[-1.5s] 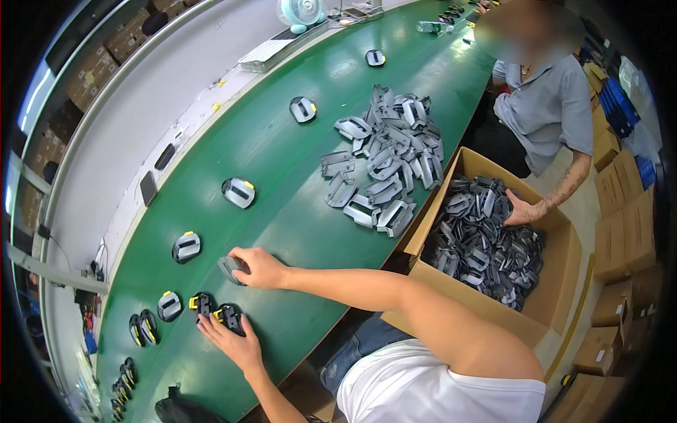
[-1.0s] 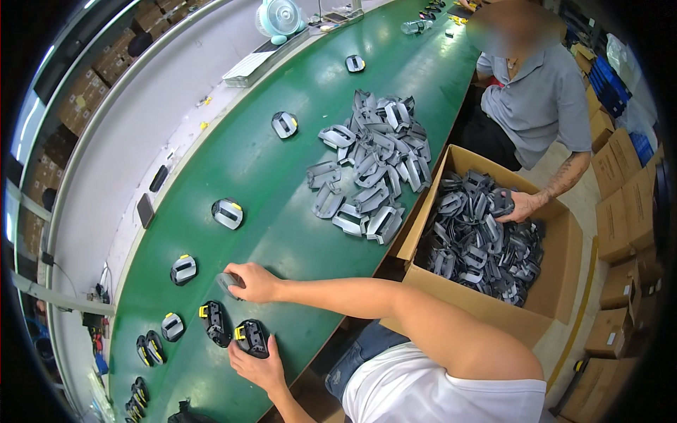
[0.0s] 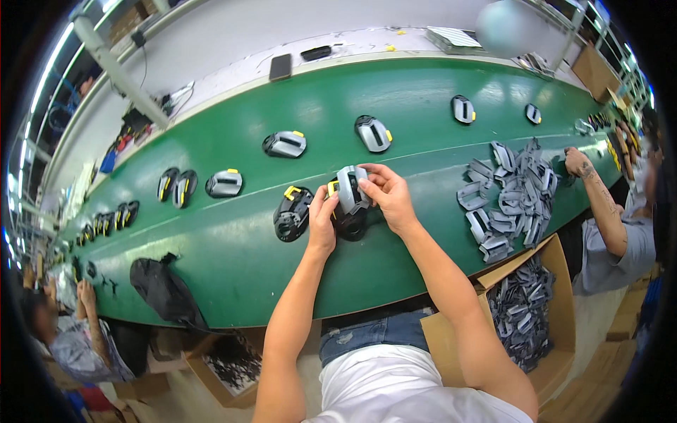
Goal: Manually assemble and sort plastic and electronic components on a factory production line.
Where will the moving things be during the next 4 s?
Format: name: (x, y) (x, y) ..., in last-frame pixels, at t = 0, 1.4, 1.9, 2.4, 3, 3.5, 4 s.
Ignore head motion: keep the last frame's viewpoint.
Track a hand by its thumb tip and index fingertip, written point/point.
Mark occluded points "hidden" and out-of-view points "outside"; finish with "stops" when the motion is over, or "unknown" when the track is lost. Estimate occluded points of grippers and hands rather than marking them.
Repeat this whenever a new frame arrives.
black plastic base with yellow clip: (347, 206) (352, 206) (350, 189) (351, 194) (358, 198) (353, 196) (366, 188)
left hand: (337, 192)/(343, 189) (342, 188)/(340, 191) (321, 177)/(345, 180) (331, 181)/(342, 190) (346, 186)/(340, 204) (335, 182)/(328, 181) (351, 185)/(345, 177)
right hand: (362, 183)/(358, 169) (358, 204)/(354, 191) (370, 213)/(352, 211) (358, 201)/(357, 190) (361, 202)/(358, 194) (358, 202)/(358, 195) (383, 170)/(371, 183)

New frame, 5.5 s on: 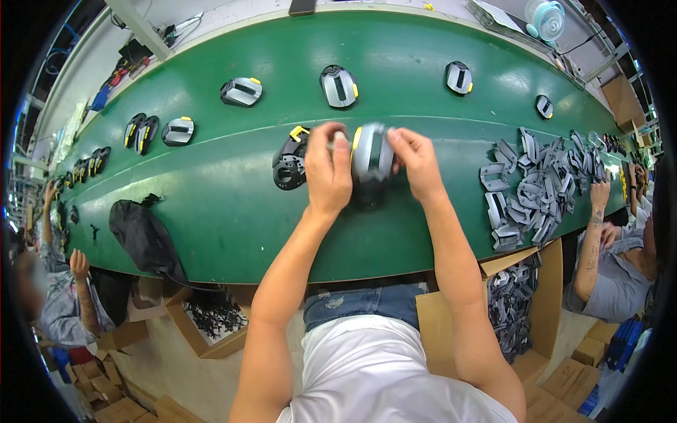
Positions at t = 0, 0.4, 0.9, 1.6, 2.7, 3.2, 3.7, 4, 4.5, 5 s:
black plastic base with yellow clip: (370, 172) (369, 54) stops
gray slotted plastic cover: hidden hidden hidden (375, 157) (394, 174) (401, 191) (385, 149) (370, 154) (368, 166) (374, 170)
clear water bottle with green label: (612, 147) (612, 147) (612, 147) (612, 147) (470, 27) outside outside stops
left hand: (345, 131)/(345, 128) (348, 135)/(342, 131) (375, 161)/(373, 156) (375, 150)/(371, 139) (394, 161)/(383, 171) (400, 177)/(389, 187) (384, 148)/(379, 152) (367, 138)/(363, 138) (364, 133)/(364, 147) (368, 136)/(368, 152)
right hand: (393, 134)/(387, 147) (398, 128)/(396, 119) (450, 154)/(456, 144) (375, 171)/(381, 156) (456, 53)/(441, 29) (396, 9)/outside (390, 95)/(383, 93) (368, 127)/(370, 134) (372, 133)/(374, 146) (375, 137)/(379, 151)

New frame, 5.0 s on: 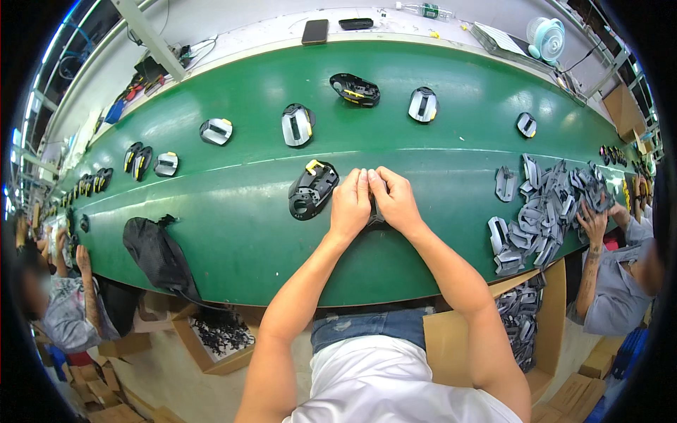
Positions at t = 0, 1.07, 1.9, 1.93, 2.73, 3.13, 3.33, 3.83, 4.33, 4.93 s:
black plastic base with yellow clip: (313, 189) (313, 189) (313, 189) (313, 189) (313, 189) (335, 177) (366, 173) (388, 186) (389, 185) (393, 161)
gray slotted plastic cover: (372, 204) (384, 200) (391, 201) (391, 200) (390, 183) (401, 158) (395, 162) (390, 166) (386, 174) hidden
left hand: (368, 171)/(368, 186) (377, 176)/(377, 188) (387, 180)/(386, 191) (386, 179)/(385, 190) (373, 169)/(363, 159) (356, 185)/(325, 155) (390, 190)/(354, 149) (387, 166)/(376, 139) (388, 167)/(383, 151) (359, 151)/(372, 151)
right hand: (374, 172)/(378, 185) (391, 173)/(389, 190) (398, 175)/(395, 193) (397, 175)/(395, 192) (395, 168)/(389, 170) (414, 156)/(407, 143) (411, 161)/(403, 144) (400, 172)/(395, 147) (396, 178)/(386, 167) (406, 185)/(391, 179)

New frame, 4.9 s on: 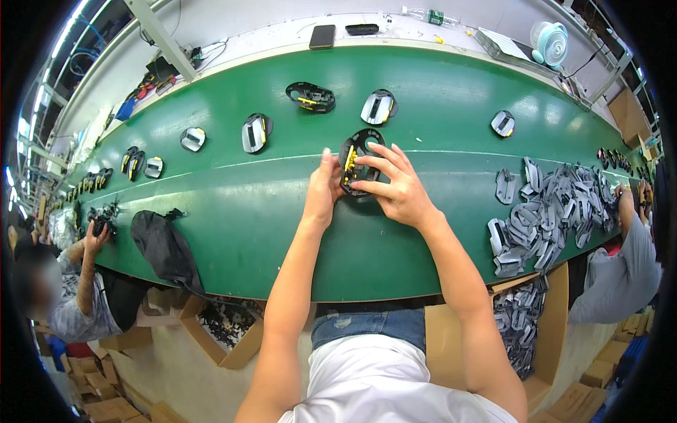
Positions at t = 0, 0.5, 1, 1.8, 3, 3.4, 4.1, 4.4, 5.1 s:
black plastic base with yellow clip: (361, 163) (366, 160) (368, 172) (371, 175) (367, 109) stops
bunch of gray plastic covers: hidden hidden hidden hidden hidden hidden (502, 334) (502, 330) (511, 318)
left hand: (329, 153)/(346, 153) (364, 166)/(363, 158) (354, 159)/(361, 176) (354, 163)/(363, 170) (378, 189)/(374, 183) (367, 180)/(364, 177) (508, 297)/(500, 270) (512, 294)/(500, 267) (521, 313)/(506, 292)
right hand: (381, 188)/(361, 181) (389, 166)/(389, 143) (380, 167)/(375, 176) (382, 169)/(380, 178) (380, 177)/(380, 173) (409, 220)/(410, 211) (526, 361)/(524, 371) (524, 359)/(525, 366) (525, 330)/(531, 334)

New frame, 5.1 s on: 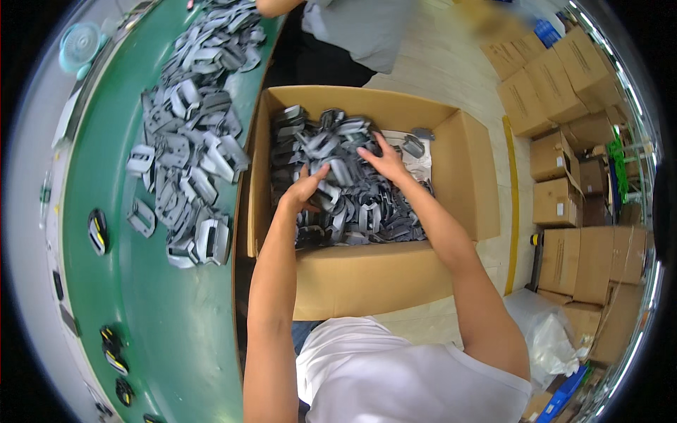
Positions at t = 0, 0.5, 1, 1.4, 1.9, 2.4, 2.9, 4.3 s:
bunch of gray plastic covers: (341, 169) (339, 166) (321, 170) (328, 163) (192, 215) (165, 310) (157, 299) (172, 308)
left hand: (332, 165)/(307, 168) (327, 164)/(302, 169) (321, 158)/(305, 166) (330, 153)/(315, 151) (207, 222)/(189, 195) (163, 311)/(160, 298) (172, 278)/(168, 298) (309, 312)/(301, 313)
right hand: (363, 151)/(378, 132) (357, 153)/(375, 137) (330, 159)/(345, 140) (337, 155)/(341, 131) (214, 219)/(196, 145) (166, 309)/(130, 286) (153, 262)/(139, 237) (410, 165)/(415, 164)

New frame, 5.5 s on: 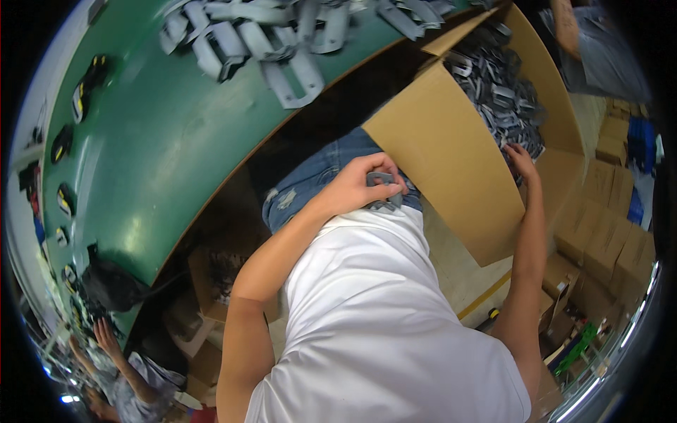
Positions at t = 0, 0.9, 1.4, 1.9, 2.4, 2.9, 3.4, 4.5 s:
small clump of gray plastic covers: (384, 190) hidden hidden hidden hidden hidden hidden (146, 148)
left hand: (399, 189)/(394, 181) (386, 159)/(385, 148) (298, 84)/(297, 82) (256, 73)/(254, 71) (198, 95)/(194, 94) (169, 137)/(163, 137) (214, 170)/(206, 168) (146, 140)/(126, 134)
right hand: (504, 144)/(505, 142) (431, 80)/(427, 80) outside outside outside outside (377, 9)/(381, 5) (497, 156)/(503, 157)

